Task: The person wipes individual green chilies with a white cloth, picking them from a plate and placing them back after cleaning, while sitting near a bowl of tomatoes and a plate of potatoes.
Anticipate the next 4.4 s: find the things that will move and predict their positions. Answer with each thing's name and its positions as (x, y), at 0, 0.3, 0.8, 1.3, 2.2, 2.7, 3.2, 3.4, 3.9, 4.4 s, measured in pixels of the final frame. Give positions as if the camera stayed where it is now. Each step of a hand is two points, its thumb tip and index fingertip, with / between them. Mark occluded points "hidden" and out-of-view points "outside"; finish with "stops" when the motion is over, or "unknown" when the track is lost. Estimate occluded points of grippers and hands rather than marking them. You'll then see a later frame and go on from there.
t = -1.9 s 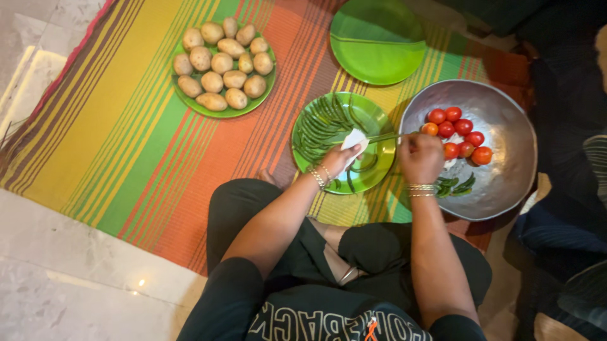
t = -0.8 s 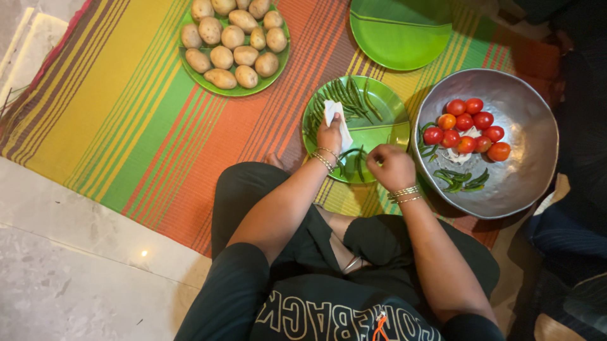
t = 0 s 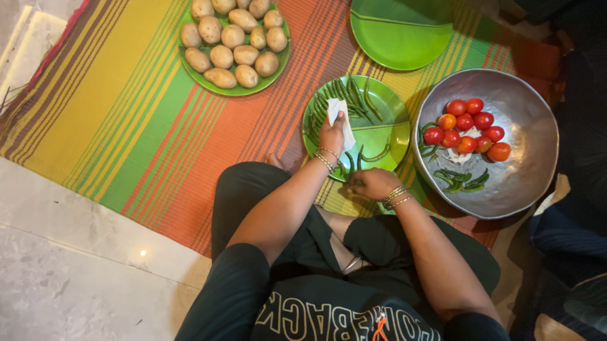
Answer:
white cloth: (340, 121) (347, 134) (352, 145) (356, 149) (360, 149) (357, 147) (355, 146) (356, 143) (341, 129) (341, 128)
green chili: (359, 161) (360, 160) (362, 164) (364, 164) (376, 158) (376, 158) (376, 158) hidden hidden hidden
green chili: hidden hidden hidden hidden hidden hidden (419, 120) (366, 135) (375, 155) (370, 158)
left hand: (342, 114)/(341, 111) (350, 133)/(354, 137) (351, 151)/(346, 154) (357, 152)/(350, 153) (366, 147)/(364, 148) (364, 140)/(363, 141) (360, 132)/(366, 139) (350, 122)/(364, 132) (346, 120)/(347, 122) (347, 120)/(347, 127)
right hand: (350, 190)/(354, 184) (359, 179)/(370, 177) (360, 179)/(365, 173) (371, 176)/(373, 173) (428, 132)/(430, 132) (414, 139)/(416, 145) (424, 130)/(424, 125) (380, 147)/(376, 141) (383, 154)/(378, 144) (380, 160)/(383, 157)

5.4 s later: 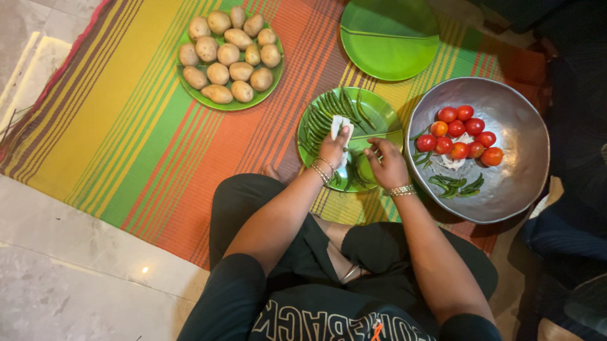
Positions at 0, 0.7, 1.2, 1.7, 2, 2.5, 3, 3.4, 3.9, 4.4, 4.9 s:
white cloth: (342, 134) (348, 137) (342, 133) (341, 134) (342, 130) (326, 128) (357, 149) (361, 154) (339, 145) stops
green chili: (366, 155) (350, 156) (349, 154) (352, 152) (350, 156) (360, 145) (364, 152) (363, 157) (361, 164) (358, 171) (357, 168)
left hand: (347, 128)/(349, 131) (356, 138)/(356, 139) (347, 128)/(348, 128) (345, 125)/(349, 129) (351, 126)/(351, 125) (323, 114)/(333, 126) (341, 126)/(364, 146) (367, 153)/(364, 162) (339, 135)/(343, 139) (334, 126)/(347, 130) (337, 125)/(351, 131)
right hand: (366, 153)/(370, 144) (356, 161)/(360, 159) (358, 162)/(363, 162) (350, 166)/(359, 146) (351, 165)/(359, 165) (365, 155)/(368, 162) (364, 161)/(370, 163) (361, 167)/(363, 165) (344, 189)/(342, 186) (359, 163)/(369, 166) (369, 173)/(377, 173)

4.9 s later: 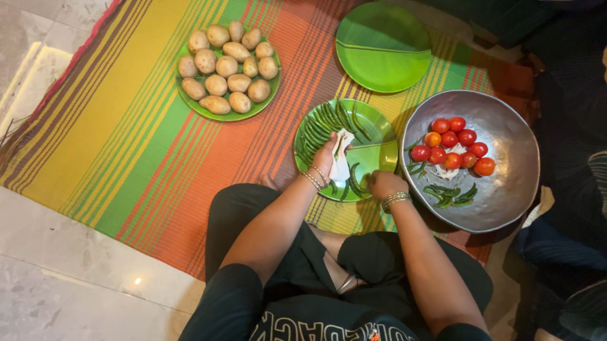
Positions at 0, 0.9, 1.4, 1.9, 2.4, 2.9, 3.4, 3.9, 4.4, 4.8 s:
white cloth: (340, 154) (348, 165) (347, 176) (344, 170) (340, 157) (341, 159) (344, 161) stops
green chili: (355, 175) (352, 167) (355, 171) (351, 173) (375, 166) (363, 176) stops
left hand: (335, 133)/(349, 139) (349, 147)/(354, 162) (356, 155)/(359, 172) (349, 152)/(348, 167) (331, 137)/(342, 160) (331, 137)/(343, 161) (334, 139)/(346, 162) stops
right hand: (367, 180)/(374, 180) (349, 171)/(354, 164) (352, 176)/(354, 169) (350, 180)/(350, 173) (384, 176)/(382, 168) (371, 183)/(370, 177) (371, 185)/(371, 178) (368, 186)/(367, 178) (384, 184)/(381, 183) (382, 178)/(381, 176)

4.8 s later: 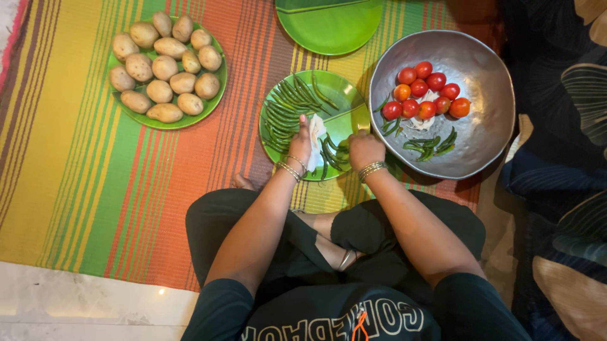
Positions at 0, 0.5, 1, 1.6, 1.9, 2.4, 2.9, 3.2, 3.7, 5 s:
white cloth: (316, 138) (315, 143) (313, 138) (317, 138) (318, 142) (313, 138) (316, 134) (322, 147) (315, 147) (343, 134)
green chili: hidden hidden hidden hidden hidden (345, 131) (317, 129) (317, 127) (309, 135) hidden
left hand: (300, 117)/(317, 141) (304, 120)/(318, 130) (303, 121)/(319, 122) (308, 122)/(314, 122) (307, 120)/(316, 122) (297, 116)/(309, 120) (306, 124)/(314, 126) (325, 136)/(327, 134) (314, 130)/(314, 139) (332, 143)/(336, 124)
right hand: (356, 145)/(355, 143) (393, 112)/(397, 108) (409, 142)/(418, 142) (401, 146)/(409, 147) (424, 112)/(429, 111) (339, 134)/(342, 124) (327, 139)/(328, 131) (325, 143)/(327, 137) (318, 152)/(324, 149) (349, 129)/(341, 131)

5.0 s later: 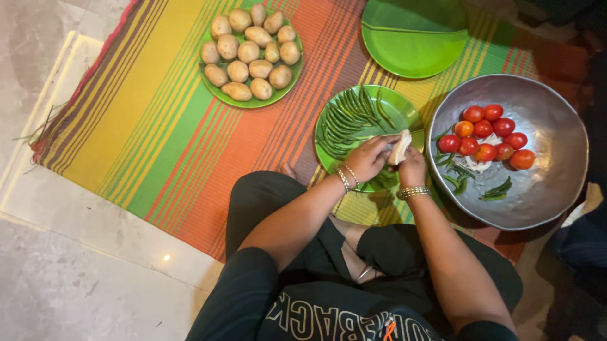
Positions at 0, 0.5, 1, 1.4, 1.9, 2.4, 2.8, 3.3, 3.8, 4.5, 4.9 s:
white cloth: (400, 148) (393, 152) (399, 148) (402, 146) (378, 144) (380, 163) (378, 156) (365, 155) (366, 150) (383, 160) (372, 155)
green chili: hidden hidden (418, 142) (453, 129) (391, 144) (399, 149) (426, 125) hidden hidden (407, 140) (401, 133)
left hand: (387, 154)/(396, 137) (386, 153)/(383, 151) (394, 149)/(389, 149) (394, 148)/(388, 153) (378, 133)/(379, 143) (391, 149)/(389, 161) (384, 142)/(387, 150) (368, 134)/(375, 141) (367, 128)/(374, 140) (390, 146)/(390, 162) (374, 135)/(382, 147)
right hand: (404, 146)/(395, 147) (397, 149)/(394, 149) (416, 144)/(415, 141) (475, 136)/(473, 136) (417, 143)/(413, 144) (396, 152)/(401, 149) (440, 131)/(442, 131) (368, 173)/(366, 170) (367, 191)/(362, 189) (410, 142)/(412, 140) (410, 138)/(411, 134)

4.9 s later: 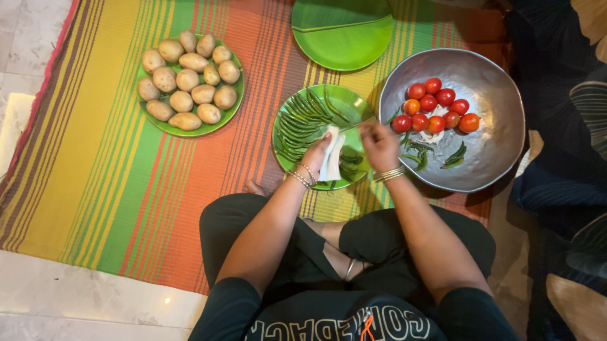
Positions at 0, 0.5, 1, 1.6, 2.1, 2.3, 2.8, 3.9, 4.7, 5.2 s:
white cloth: (332, 153) (320, 147) (314, 144) (318, 136) (320, 136) (321, 135) (320, 134) (320, 134) (320, 133) (333, 147)
green plate of chilies: (325, 137) (325, 137) (325, 137) (325, 137) (325, 137) (325, 137) (325, 137) (326, 133) (311, 138) (309, 134)
green chili: (353, 127) hidden hidden (348, 149) (353, 144) (354, 145) (346, 148) (336, 156) (336, 156) hidden
left hand: (329, 134)/(340, 143) (314, 132)/(323, 138) (305, 128)/(316, 139) (307, 125)/(320, 131) (308, 125)/(323, 130) (308, 125)/(322, 130) (309, 124)/(323, 132) (309, 123)/(322, 130) (307, 123)/(320, 132) (345, 161)/(339, 145)
right hand: (360, 130)/(361, 127) (326, 178)/(326, 173) (330, 194)/(328, 195) (359, 146)/(356, 144) (361, 153)/(363, 150) (362, 157)/(363, 148) (358, 155)/(357, 145) (366, 152)/(379, 132) (340, 170)/(348, 153) (396, 127)/(403, 127)

